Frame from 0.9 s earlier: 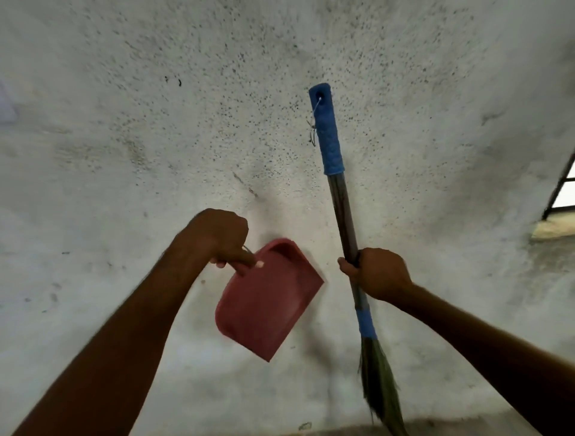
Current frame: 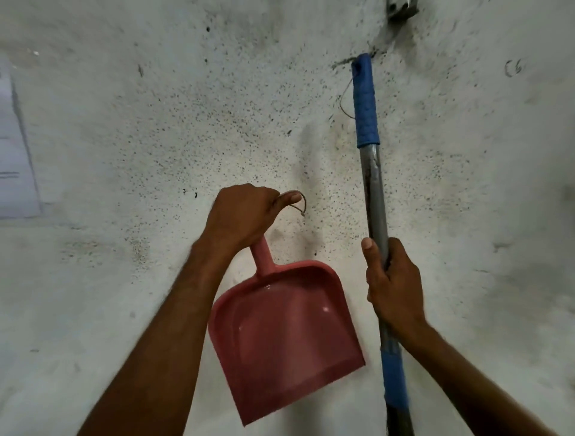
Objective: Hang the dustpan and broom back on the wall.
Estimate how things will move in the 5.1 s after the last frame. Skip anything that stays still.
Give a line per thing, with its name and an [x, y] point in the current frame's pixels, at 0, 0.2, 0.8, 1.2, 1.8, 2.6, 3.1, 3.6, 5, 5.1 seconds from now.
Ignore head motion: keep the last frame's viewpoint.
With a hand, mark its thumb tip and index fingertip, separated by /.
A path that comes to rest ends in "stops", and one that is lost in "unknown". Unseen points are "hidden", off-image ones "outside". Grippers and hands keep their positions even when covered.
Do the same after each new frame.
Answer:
red plastic dustpan: [284, 334] [311, 308] [361, 270] [357, 235] [342, 233] [316, 251] [323, 245] [331, 233] [323, 253] [324, 251]
grass broom with blue and grey handle: [382, 261] [399, 234] [462, 181] [473, 153] [462, 156] [462, 190] [447, 176] [443, 156] [440, 230] [439, 231]
left hand: [299, 193]/[264, 216] [318, 166]/[282, 194] [381, 112]/[340, 146] [391, 55]/[351, 101] [370, 47]/[336, 95] [370, 73]/[336, 114] [373, 63]/[340, 105] [378, 46]/[345, 93] [370, 63]/[330, 110] [372, 51]/[329, 101]
right hand: [367, 242]/[371, 258] [387, 217]/[389, 238] [432, 160]/[429, 185] [440, 134]/[436, 162] [428, 137]/[430, 161] [428, 178]/[428, 197] [424, 145]/[427, 140] [423, 108]/[437, 95] [407, 212]/[402, 209] [411, 215]/[400, 209]

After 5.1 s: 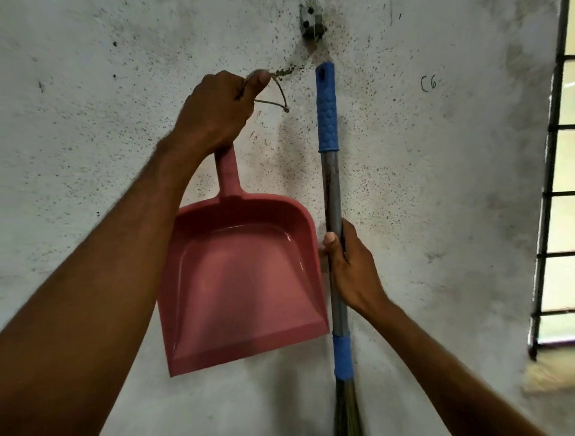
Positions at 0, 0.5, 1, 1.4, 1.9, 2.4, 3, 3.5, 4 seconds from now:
red plastic dustpan: [243, 274] [254, 273] [306, 282] [339, 288] [339, 282] [331, 267] [323, 266] [316, 284] [318, 286]
grass broom with blue and grey handle: [335, 253] [335, 95] stops
left hand: [269, 68]/[241, 117] [289, 42]/[269, 101] [311, 3]/[314, 41] [325, 78]/[311, 95] [360, 44]/[362, 56] [326, 9]/[322, 7] [313, 18]/[312, 21] [308, 86]/[305, 45] [321, 118]/[311, 85]
right hand: [332, 232]/[325, 225] [315, 235]/[327, 213] [372, 226]/[374, 216] [395, 235]/[396, 225] [391, 235]/[393, 227] [393, 219]/[396, 213] [385, 222]/[389, 216] [373, 236]/[380, 216] [376, 258]/[398, 222]

